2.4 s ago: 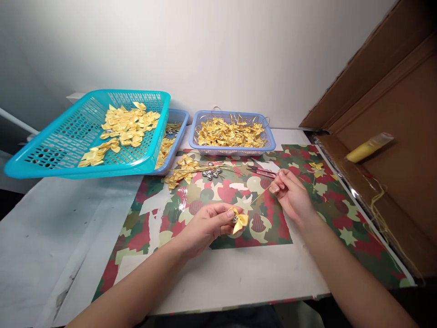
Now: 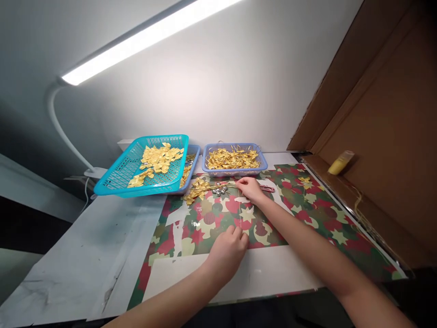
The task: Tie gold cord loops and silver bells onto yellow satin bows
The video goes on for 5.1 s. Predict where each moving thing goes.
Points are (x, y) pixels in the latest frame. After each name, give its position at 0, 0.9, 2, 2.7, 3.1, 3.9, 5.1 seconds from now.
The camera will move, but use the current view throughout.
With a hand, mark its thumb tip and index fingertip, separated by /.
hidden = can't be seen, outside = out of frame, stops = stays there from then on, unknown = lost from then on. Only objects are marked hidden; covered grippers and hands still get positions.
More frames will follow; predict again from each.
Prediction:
gold cord loop: hidden hidden (226, 201) (235, 195) (237, 196) (235, 200) (237, 215)
left hand: (237, 244)/(240, 249) (219, 212)/(221, 215) (225, 202)/(222, 209) (228, 195)/(226, 199) (229, 198)/(230, 200) (220, 202)/(222, 205) (235, 212)/(236, 207)
right hand: (233, 183)/(234, 181) (199, 184)/(199, 178) (232, 200)/(234, 206) (243, 198)/(242, 202) (246, 199)/(243, 205) (248, 203)/(248, 209) (237, 213)/(242, 212)

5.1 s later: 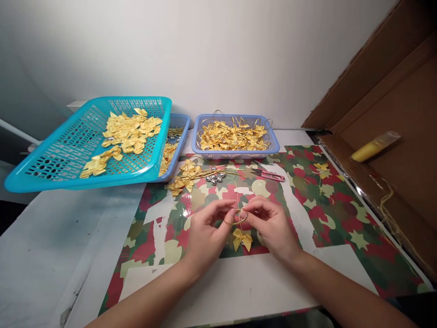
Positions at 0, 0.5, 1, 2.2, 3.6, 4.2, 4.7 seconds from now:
gold cord loop: (238, 218) (237, 221) (241, 223) (242, 228) (250, 228) (251, 228) (252, 231)
left hand: (235, 212)/(236, 205) (233, 212)/(233, 207) (236, 220)/(242, 216) (236, 220)/(241, 219) (240, 223)/(246, 222) stops
right hand: (238, 217)/(244, 214) (243, 216)/(245, 215) (245, 211)/(248, 212) (244, 217)/(244, 228) (246, 218)/(254, 235) stops

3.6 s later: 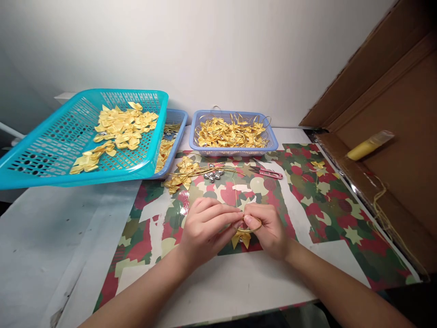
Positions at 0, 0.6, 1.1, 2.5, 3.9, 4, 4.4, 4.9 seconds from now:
yellow satin bow with silver bell: (241, 238) (241, 238) (241, 238) (242, 232) (237, 210) stops
gold cord loop: (249, 225) (250, 225) (251, 228) (244, 218) (246, 220) (246, 220) (241, 220) (234, 217)
left hand: (239, 220)/(245, 219) (239, 220)/(244, 219) (238, 221)/(244, 218) (236, 233)/(230, 232) (241, 216)/(234, 213) (244, 218)/(235, 211) (240, 216)/(236, 214) (237, 215)/(232, 216)
right hand: (245, 216)/(252, 232) (247, 220)/(252, 229) (248, 217)/(252, 232) (243, 210)/(249, 224) (244, 210)/(250, 224) (244, 210)/(248, 224) (242, 211)/(243, 225) (238, 220)/(246, 232)

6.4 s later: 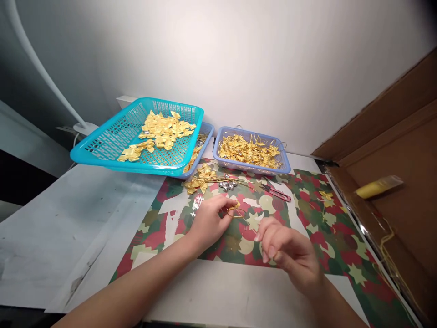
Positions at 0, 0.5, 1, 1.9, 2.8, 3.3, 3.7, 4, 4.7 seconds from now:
yellow satin bow with silver bell: (233, 209) (239, 210) (239, 212) (241, 206) (262, 265) (262, 252) (245, 218) (247, 216) (250, 220)
gold cord loop: (236, 213) (238, 215) (238, 218) (231, 209) (245, 253) (245, 243) (232, 216) (233, 220) (234, 222)
left hand: (232, 208)/(238, 207) (235, 207)/(236, 210) (236, 208)/(237, 213) (242, 205)/(238, 210) (264, 261)/(260, 264) (265, 248)/(260, 250) (247, 216)/(245, 216) (246, 215)/(245, 215) (250, 220)/(247, 219)
right hand: (274, 253)/(270, 260) (275, 248)/(270, 256) (269, 250)/(265, 258) (273, 231)/(269, 241) (255, 202)/(257, 209) (268, 200)/(270, 206) (262, 225)/(260, 235) (260, 224)/(257, 232) (264, 225)/(262, 234)

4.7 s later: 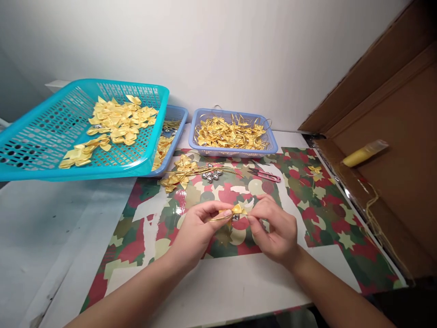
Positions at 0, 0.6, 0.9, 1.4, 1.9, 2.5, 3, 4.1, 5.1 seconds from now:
right hand: (252, 215)/(250, 227) (250, 216)/(249, 229) (250, 217)/(251, 231) (251, 216)/(251, 229) (251, 218)/(250, 232) (251, 217)/(251, 232) (251, 218)/(252, 232) (251, 214)/(241, 221) (250, 215)/(241, 220)

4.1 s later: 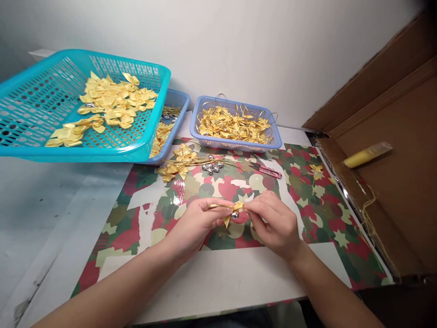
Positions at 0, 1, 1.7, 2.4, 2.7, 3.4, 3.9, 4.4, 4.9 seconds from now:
gold cord loop: (218, 207) (219, 208) (220, 210) (219, 215) (219, 213) (214, 206) (220, 213) (227, 228) (226, 221)
left hand: (238, 210)/(239, 211) (235, 206)/(235, 209) (237, 209)/(238, 210) (237, 206)/(237, 210) (238, 209)/(237, 212) (233, 203)/(230, 204) (235, 205)/(233, 207) (228, 208)/(235, 212) (227, 208)/(236, 212)
right hand: (252, 208)/(242, 214) (252, 209)/(242, 214) (252, 207)/(244, 215) (245, 206)/(246, 215) (248, 206)/(245, 215) (242, 207)/(239, 213) (244, 204)/(241, 205) (238, 215)/(236, 213) (242, 210)/(237, 215)

